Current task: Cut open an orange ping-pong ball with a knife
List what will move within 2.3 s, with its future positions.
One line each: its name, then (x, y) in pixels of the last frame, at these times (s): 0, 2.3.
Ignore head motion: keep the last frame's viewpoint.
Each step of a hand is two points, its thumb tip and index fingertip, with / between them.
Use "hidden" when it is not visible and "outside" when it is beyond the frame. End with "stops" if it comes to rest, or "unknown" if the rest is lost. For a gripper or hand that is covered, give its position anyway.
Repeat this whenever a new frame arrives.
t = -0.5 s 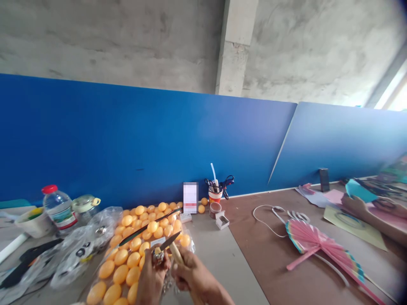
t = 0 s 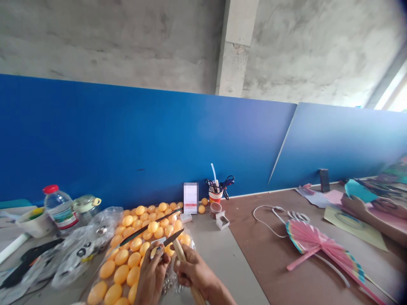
hammer with wooden handle: (182, 258) (182, 270)
right hand: (172, 268)/(170, 252) (168, 270)/(169, 263)

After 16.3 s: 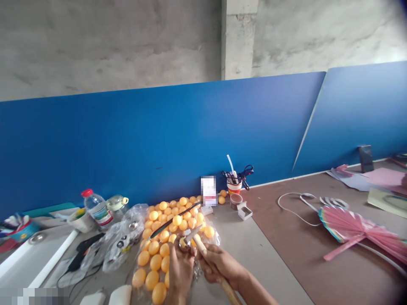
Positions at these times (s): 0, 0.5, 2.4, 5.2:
hammer with wooden handle: (205, 254) (204, 256) (207, 252) (225, 245)
right hand: (199, 250)/(198, 257) (196, 253)/(199, 258) (196, 247)/(201, 253) (222, 243)/(218, 238)

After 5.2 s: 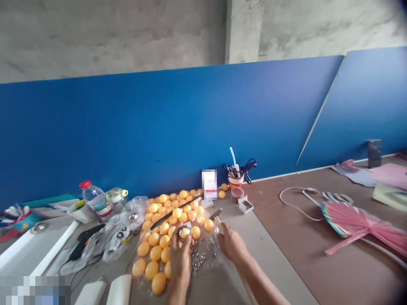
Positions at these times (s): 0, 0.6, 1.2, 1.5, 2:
right hand: (221, 235)/(218, 230) (217, 230)/(210, 226) (212, 235)/(207, 239) (212, 240)/(209, 245) (209, 236)/(206, 239)

